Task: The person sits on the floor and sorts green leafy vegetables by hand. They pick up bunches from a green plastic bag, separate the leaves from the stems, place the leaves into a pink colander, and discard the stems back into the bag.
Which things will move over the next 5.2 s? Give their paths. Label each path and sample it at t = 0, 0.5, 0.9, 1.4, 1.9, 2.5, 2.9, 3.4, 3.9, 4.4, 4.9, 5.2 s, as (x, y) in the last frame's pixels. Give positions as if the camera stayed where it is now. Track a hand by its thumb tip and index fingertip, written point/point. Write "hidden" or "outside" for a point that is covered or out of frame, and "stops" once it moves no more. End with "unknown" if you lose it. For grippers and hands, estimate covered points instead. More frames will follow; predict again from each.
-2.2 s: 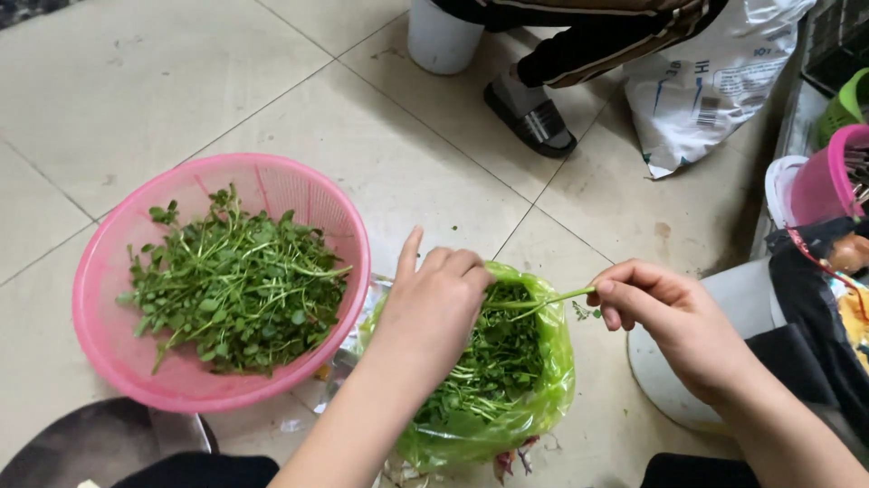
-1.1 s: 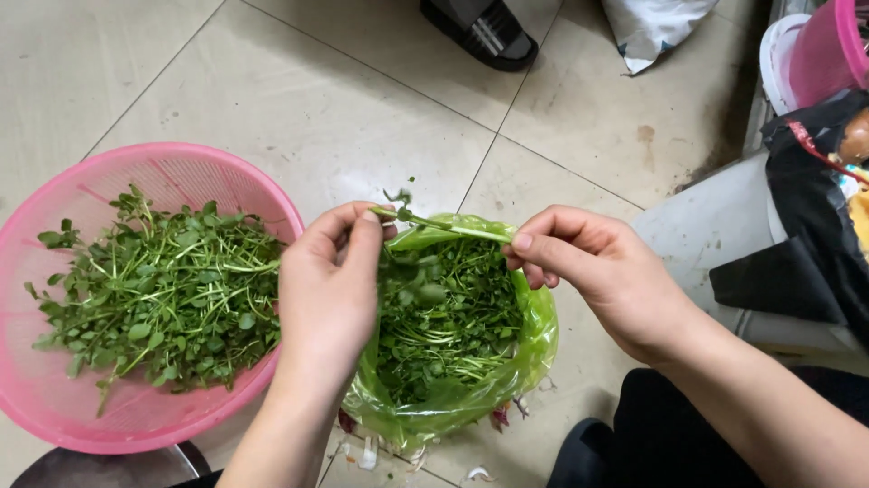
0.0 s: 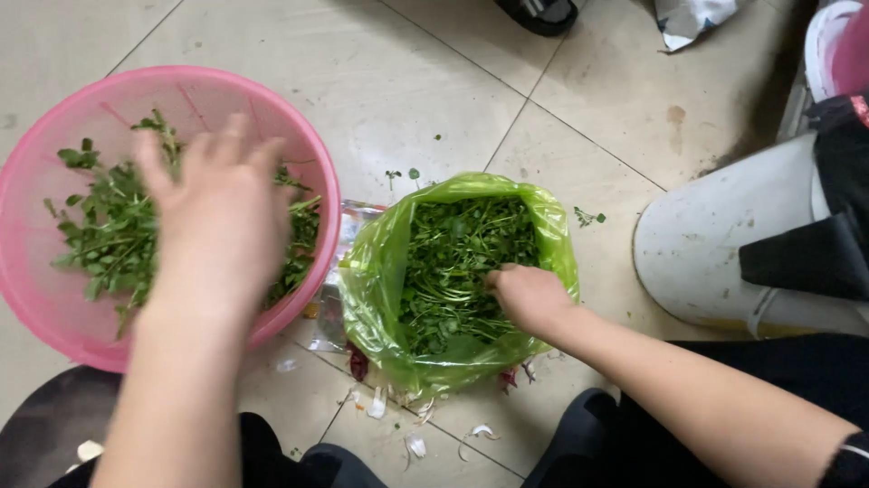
branched leafy green sprig: hidden hidden hidden hidden (451, 282) (480, 200) (484, 211) (502, 213) (487, 234) (492, 260) (490, 252) (488, 282)
left hand: (292, 196)/(290, 143) (361, 249)/(341, 228) (353, 250)/(347, 230) (355, 254)/(360, 236) (362, 257)/(377, 241) (460, 244)/(463, 234) (477, 243)/(463, 257) (444, 193)/(451, 179) (482, 224)/(480, 205) (479, 255)/(467, 265) (449, 193)/(444, 197) (493, 249)/(489, 236)
right hand: (500, 288)/(488, 288) (519, 306)/(485, 274) (475, 304)/(486, 299) (499, 302)/(503, 299) (489, 303)/(493, 305) (569, 267)/(559, 262) (577, 249)/(569, 242) (578, 250)/(568, 244) (567, 267)/(561, 255) (561, 276)/(555, 263) (556, 273)/(548, 259) (532, 305)/(528, 294)

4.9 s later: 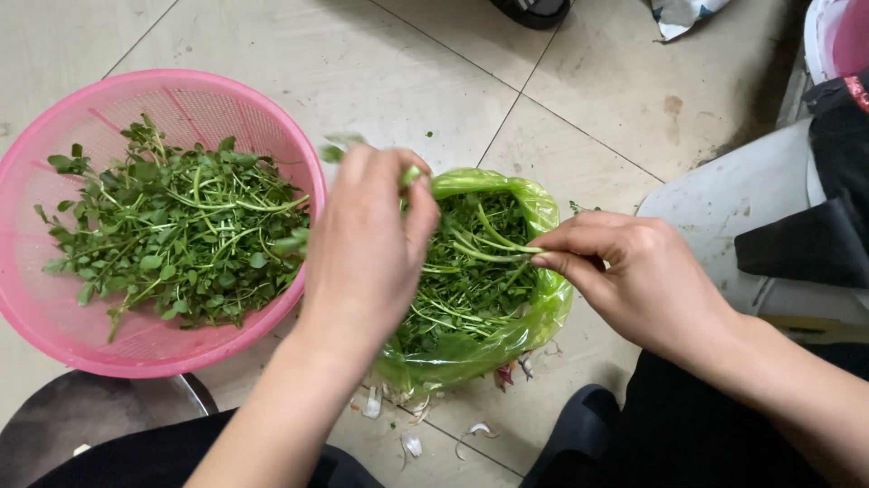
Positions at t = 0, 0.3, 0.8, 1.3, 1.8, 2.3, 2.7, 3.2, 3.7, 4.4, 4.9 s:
branched leafy green sprig: (468, 241) (471, 273) (478, 257) hidden hidden hidden hidden hidden hidden hidden hidden
thin green sprig: hidden hidden hidden hidden hidden hidden hidden (511, 215) (488, 248) hidden hidden
left hand: (423, 181)/(420, 186) (474, 239)/(470, 227) (479, 258)/(474, 245) (277, 212)/(253, 155) (357, 248)/(347, 212) (363, 254)/(347, 225) (378, 253)/(366, 229) (394, 217)/(416, 216) (411, 266)/(416, 264) (278, 232)/(276, 214) (372, 276)/(389, 263)
right hand: (536, 261)/(530, 247) (515, 295)/(512, 285) (477, 269)/(467, 252) (474, 312)/(472, 315) (460, 331)/(467, 325) (472, 323)/(476, 318) (480, 310)/(485, 308) (573, 255)/(566, 253) (561, 268)/(552, 263) (481, 305)/(479, 291) (491, 302)/(488, 295)

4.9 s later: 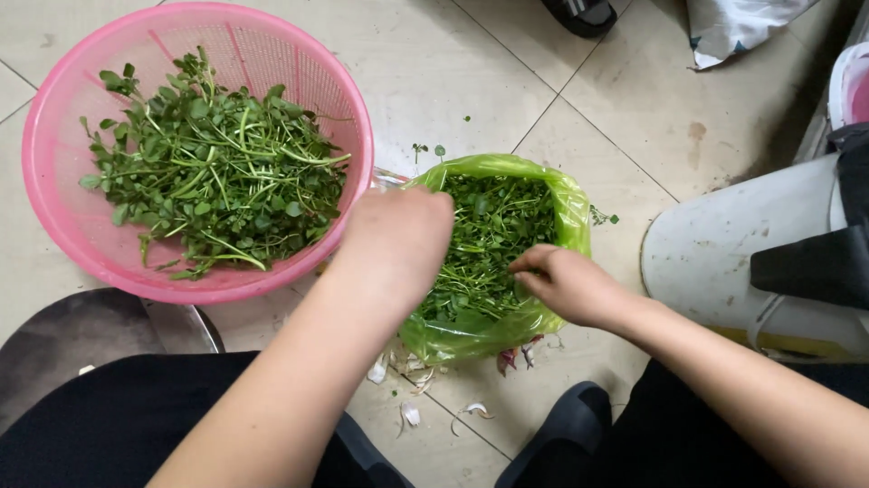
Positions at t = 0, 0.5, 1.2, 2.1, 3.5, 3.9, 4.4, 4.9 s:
small leafy green sprig: (513, 275) (541, 251) hidden hidden hidden hidden hidden hidden
thick-stemmed green sprig: hidden hidden hidden (487, 246) (546, 236) (527, 249) (484, 205) (195, 115)
left hand: (419, 231)/(435, 223) (494, 263)/(493, 257) (364, 203)/(312, 136) (416, 228)/(428, 233) (535, 240)/(528, 256) (532, 183)/(525, 170) (503, 171)/(509, 209) (452, 240)/(437, 193)
right hand: (518, 279)/(514, 274) (584, 247)/(550, 227) (519, 268)/(517, 265) (508, 245)/(509, 244) (611, 248)/(606, 237) (590, 258)/(589, 258) (564, 269)/(556, 223) (525, 332)/(505, 313)

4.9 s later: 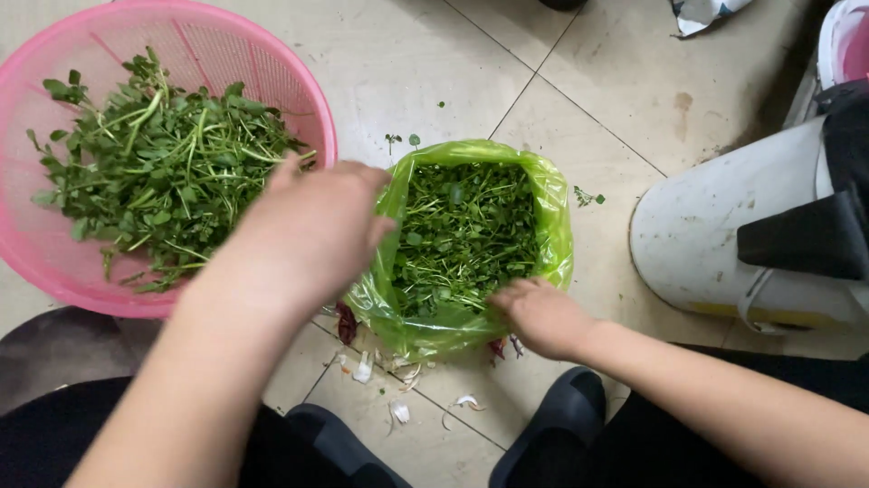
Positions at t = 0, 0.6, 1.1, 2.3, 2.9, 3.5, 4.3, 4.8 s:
long forked green sprig: hidden hidden (489, 286) (489, 246) (501, 254) (507, 230) (494, 218) (517, 199)
left hand: (401, 236)/(387, 186) (369, 223)/(381, 213) (367, 221)/(390, 213) (424, 242)/(441, 233) (472, 252)/(469, 232) (484, 206)/(481, 206) (444, 106)/(455, 100) (461, 158)/(442, 123)
right hand: (503, 323)/(484, 304) (499, 330)/(513, 329) (510, 294)/(527, 296) (557, 246)/(554, 242) (581, 240)/(575, 233) (583, 244)/(578, 242) (581, 242)/(572, 261) (609, 203)/(596, 238)

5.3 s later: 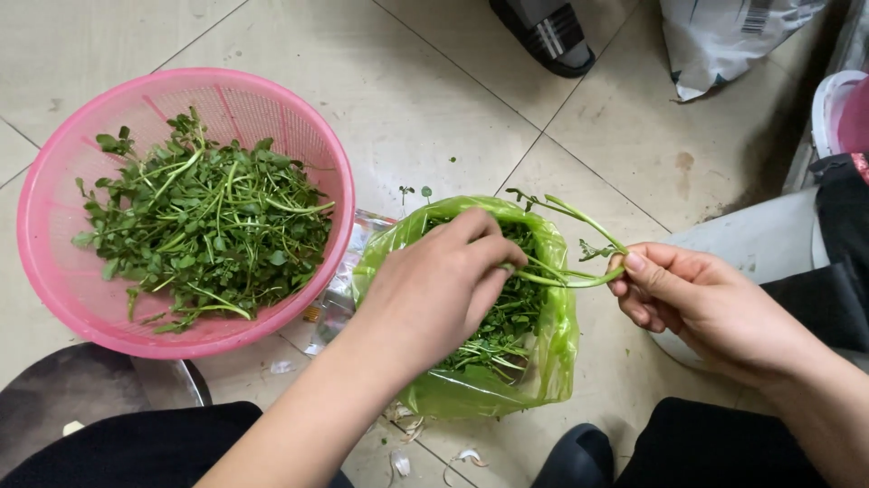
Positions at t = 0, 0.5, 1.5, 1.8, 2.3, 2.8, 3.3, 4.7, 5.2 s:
long forked green sprig: (550, 264) (548, 264) (345, 219) hidden hidden hidden hidden hidden hidden
slender green sprig bunch: hidden hidden hidden hidden hidden hidden hidden (540, 296) (543, 266)
left hand: (507, 272)/(515, 262) (509, 288)/(508, 275) (228, 169)/(155, 83) (294, 161)/(268, 116) outside/(258, 482) outside (310, 487)/(246, 462) (486, 308)/(488, 302) (507, 279)/(509, 268)
right hand: (627, 262)/(609, 282) (625, 258)/(612, 282) (427, 248)/(408, 208) (384, 285)/(371, 236) (545, 325)/(543, 325) (520, 364)/(526, 358) (521, 365)/(532, 356) (606, 302)/(608, 305) (625, 263)/(616, 274)

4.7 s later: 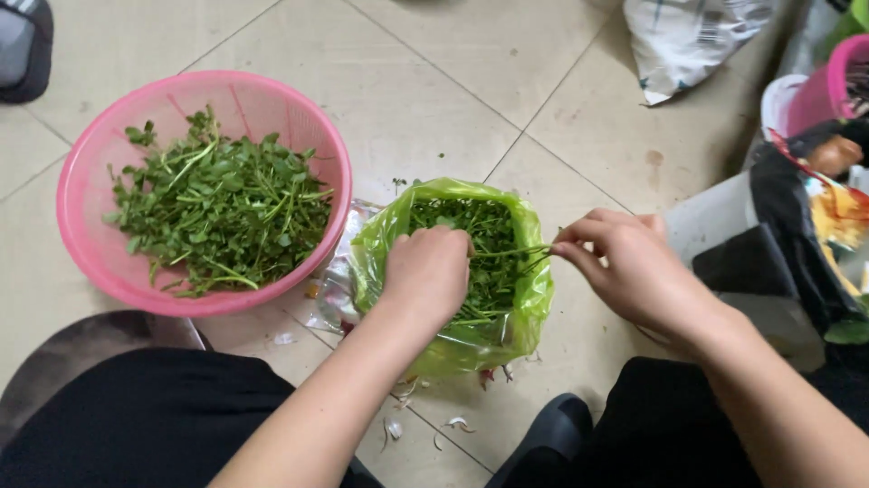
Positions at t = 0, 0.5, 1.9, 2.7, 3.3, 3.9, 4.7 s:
slender green sprig bunch: (502, 253) (503, 224) (485, 226) (469, 210) (488, 231) (384, 221) hidden
left hand: (459, 269)/(461, 265) (471, 232)/(475, 227) (470, 233)/(476, 234) (435, 203)/(443, 202) (466, 244)/(477, 224) (210, 93)/(227, 83) (395, 254)/(390, 238)
right hand: (553, 249)/(557, 255) (569, 219)/(565, 231) (537, 229)/(539, 240) (543, 223)/(543, 233) (545, 230)/(542, 241) (415, 213)/(420, 218) (476, 277)/(478, 278)

